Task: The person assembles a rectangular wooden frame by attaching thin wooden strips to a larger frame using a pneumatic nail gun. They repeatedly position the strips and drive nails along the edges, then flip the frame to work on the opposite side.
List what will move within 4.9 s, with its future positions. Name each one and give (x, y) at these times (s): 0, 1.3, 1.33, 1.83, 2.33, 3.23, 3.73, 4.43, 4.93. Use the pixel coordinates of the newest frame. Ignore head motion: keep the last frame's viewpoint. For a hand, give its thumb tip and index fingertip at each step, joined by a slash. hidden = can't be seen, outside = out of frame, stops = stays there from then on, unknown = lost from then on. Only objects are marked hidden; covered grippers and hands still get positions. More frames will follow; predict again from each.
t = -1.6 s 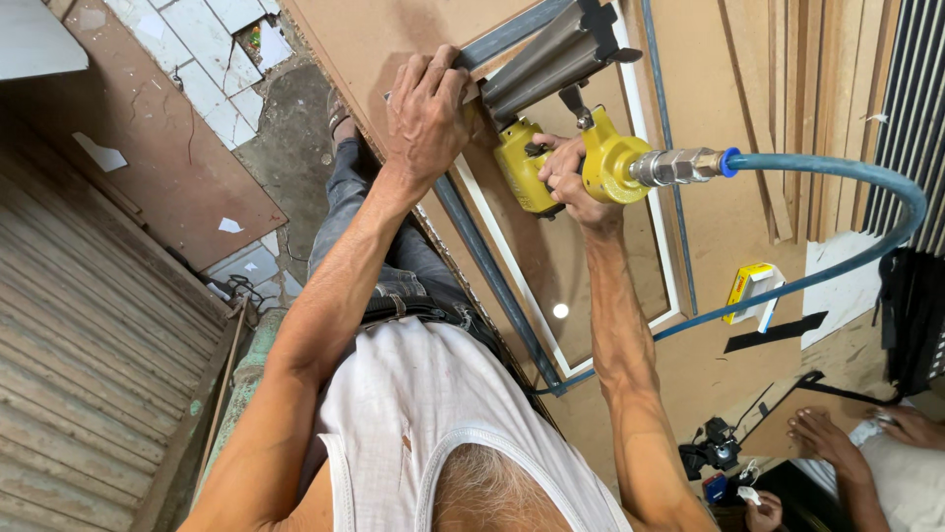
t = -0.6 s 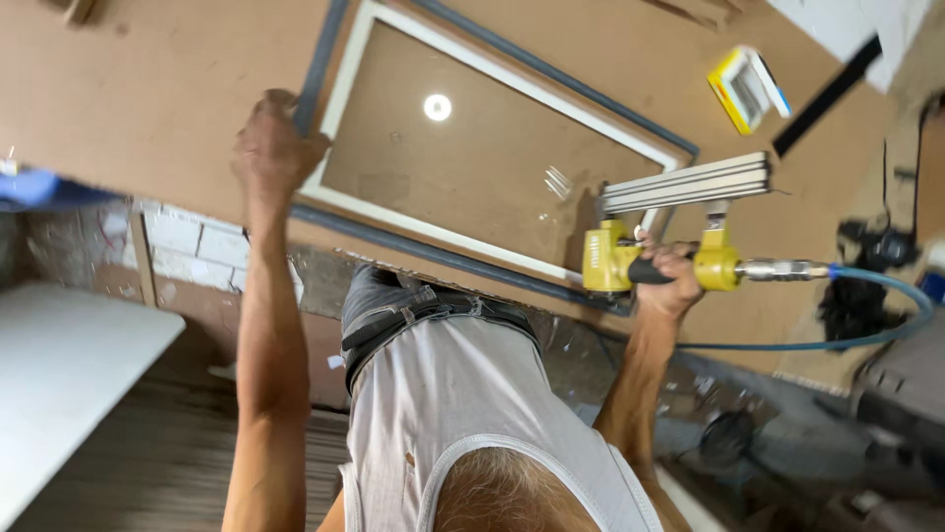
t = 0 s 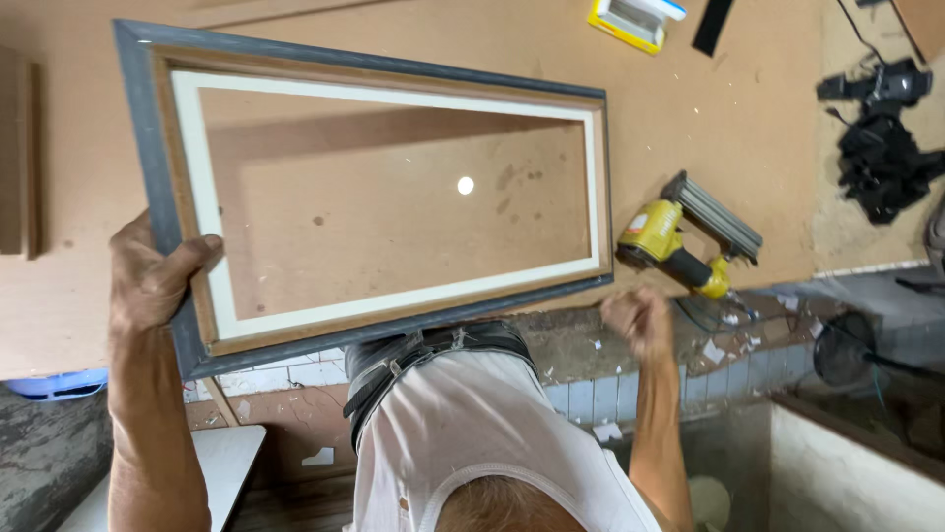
yellow pneumatic nail gun: (688, 244) (688, 244) (688, 244) (688, 244) (688, 244) (688, 244) (688, 244) (707, 211) (676, 168)
grey rectangular glazed frame: (406, 199) outside outside hidden hidden hidden hidden hidden hidden
long thin wooden strip: (288, 10) (288, 10) (288, 10) (288, 10) (288, 10) (288, 10) (288, 10) (392, 25) (389, 45)
left hand: (208, 241)/(202, 229) outside outside outside outside (196, 237)/(192, 263) (288, 148)/(272, 142) (357, 53)/(366, 43) (371, 71)/(367, 60)
right hand: (636, 287)/(623, 294) outside outside outside outside (581, 235)/(591, 217) (658, 261)/(654, 261) (707, 235)/(711, 235) (654, 205)/(676, 201)

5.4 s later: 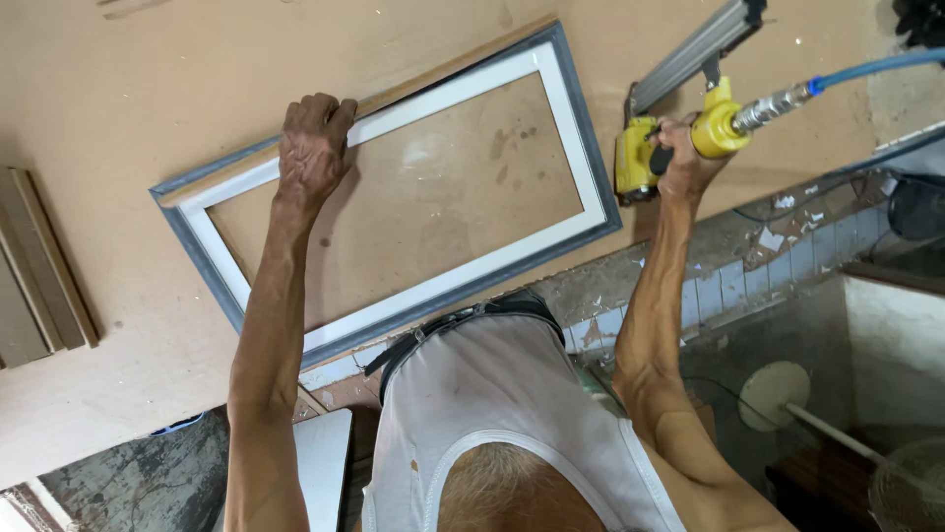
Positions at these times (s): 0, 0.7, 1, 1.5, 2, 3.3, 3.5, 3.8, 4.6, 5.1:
yellow pneumatic nail gun: (682, 126) (669, 128) (644, 127) (476, 113) (467, 88) (265, 181) (159, 234) outside outside (215, 282)
grey rectangular glazed frame: (402, 199) (402, 199) (402, 199) (374, 214) (373, 215) (382, 214) (375, 217) (368, 217) (386, 210) (362, 210)
long thin wooden strip: (362, 108) (365, 120) (362, 119) (338, 132) (339, 133) (346, 129) (329, 133) (325, 125) (318, 131) (328, 125)
left hand: (350, 123)/(350, 104) (350, 133)/(351, 118) (400, 116)/(396, 103) (404, 116)/(403, 103) (408, 121)/(406, 104) (385, 122)/(384, 112) (330, 139)/(331, 123) (266, 165)/(270, 155) (282, 160)/(286, 151) (57, 242)/(39, 231)
right hand: (675, 122)/(689, 118) (680, 129)/(691, 124) (676, 132)/(685, 129) (566, 132)/(573, 133) (566, 132)/(572, 128) (465, 173)/(469, 162) (411, 193)/(415, 184) (347, 216)/(350, 206) (381, 221)/(384, 207) (434, 181)/(436, 163)

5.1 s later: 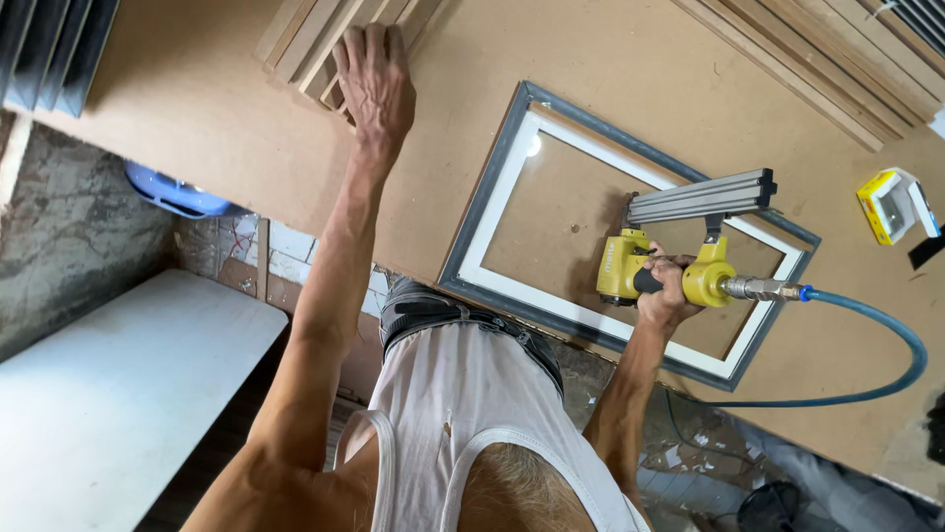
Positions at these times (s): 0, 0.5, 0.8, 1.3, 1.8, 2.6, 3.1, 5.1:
yellow pneumatic nail gun: (667, 254) (647, 233) (641, 231) (649, 231) (630, 160) (615, 128) (569, 198) (788, 398)
grey rectangular glazed frame: (620, 239) (620, 239) (620, 239) (620, 239) (620, 239) (591, 227) (595, 244) (633, 230)
long thin wooden strip: (661, 171) (661, 171) (661, 171) (661, 171) (661, 171) (661, 171) (661, 171) (630, 324)
short thin wooden strip: hidden hidden (460, 161) (481, 193) (493, 158) (499, 152) (491, 170) (775, 304)
left hand: (391, 42)/(395, 24) (392, 82)/(394, 69) (441, 167)/(442, 151) (473, 188)/(472, 172) (487, 165)/(483, 154) (492, 176)/(487, 163) (470, 213)/(463, 203) (810, 269)/(818, 270)
right hand: (668, 267)/(683, 259) (641, 246)/(657, 239) (632, 245)/(639, 249) (644, 252)/(648, 249) (635, 187)/(643, 181) (620, 149)/(626, 149) (576, 221)/(587, 226) (786, 405)/(796, 410)

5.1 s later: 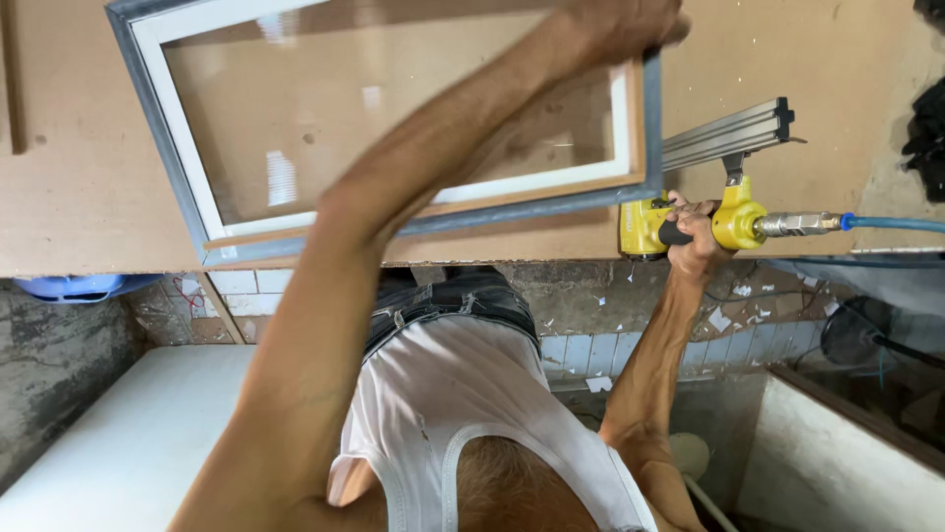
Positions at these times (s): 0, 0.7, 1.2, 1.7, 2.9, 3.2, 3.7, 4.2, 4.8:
yellow pneumatic nail gun: (691, 204) (608, 158) (598, 158) (624, 185) (629, 167) (615, 122) (615, 121) (558, 125) (507, 110)
grey rectangular glazed frame: (399, 103) (389, 140) (387, 143) (387, 143) (387, 143) (373, 141) (371, 146) (374, 153) (384, 154)
long thin wooden strip: (443, 208) (395, 218) (404, 208) (404, 208) hidden hidden hidden hidden hidden
short thin wooden strip: (636, 103) (601, 117) (603, 129) (603, 129) hidden hidden hidden hidden hidden
long thin wooden strip: hidden hidden hidden outside (375, 8) (365, 17) (359, 23) (347, 20) (328, 16)
left hand: (626, 38)/(640, 33) (429, 29)/outside unknown
right hand: (692, 212)/(704, 213) (606, 179)/(621, 167) (585, 179)/(596, 189) (611, 217)/(620, 221) (619, 193)/(628, 194) (614, 136)/(620, 135) (611, 136)/(618, 140) (557, 147)/(568, 148) (506, 134)/(513, 121)

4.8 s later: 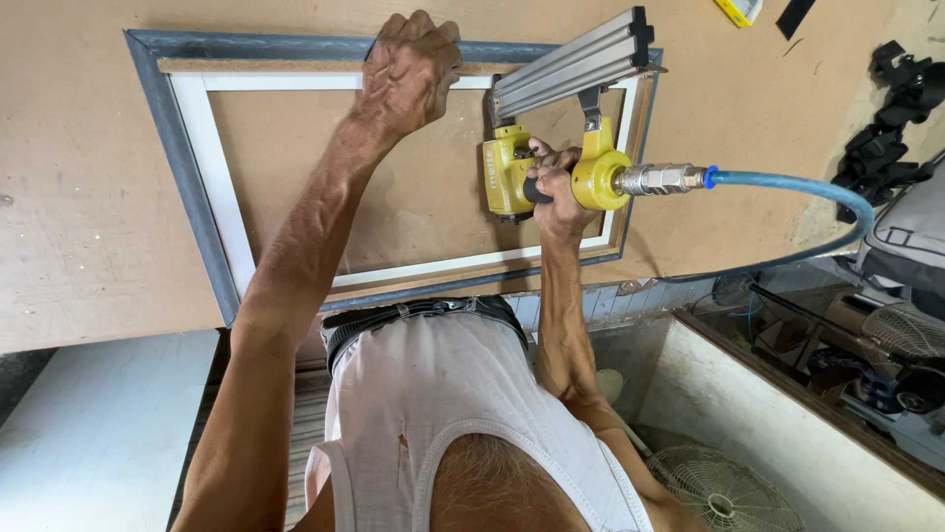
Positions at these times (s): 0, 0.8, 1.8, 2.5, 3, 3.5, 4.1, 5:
yellow pneumatic nail gun: (554, 152) (436, 162) (468, 170) (469, 120) (454, 126) (393, 71) (330, 30) (316, 171)
grey rectangular glazed frame: (406, 170) (444, 175) (451, 150) (431, 129) (431, 129) (431, 129) (418, 140) (426, 139)
long thin wooden strip: (406, 68) (372, 73) (335, 54) (441, 127) (441, 127) hidden hidden hidden
short thin wooden strip: hidden hidden hidden hidden (227, 136) (230, 116) (229, 112) (225, 155)
left hand: (451, 74)/(450, 67) (287, 63)/(290, 49) (299, 33)/(300, 10) unknown
right hand: (550, 174)/(560, 166) (429, 184)/(440, 171) (465, 188)/(483, 165) (470, 138)/(479, 122) (454, 145)/(455, 142) (416, 99)/(416, 93) (355, 54)/(355, 51) (347, 188)/(357, 192)

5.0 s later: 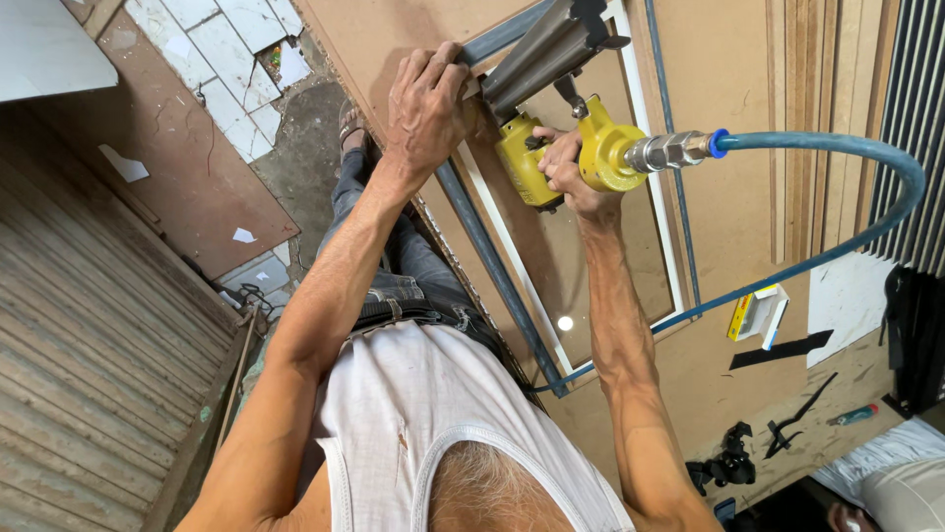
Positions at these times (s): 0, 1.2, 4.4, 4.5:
yellow pneumatic nail gun: (561, 133) (610, 446) (591, 329) (591, 329)
grey rectangular glazed frame: (558, 199) (545, 167) hidden hidden
short thin wooden strip: (509, 52) outside hidden hidden
left hand: (461, 90)/(459, 73) (461, 15)/outside outside outside
right hand: (555, 162)/(561, 172) (613, 465)/(612, 466) outside outside

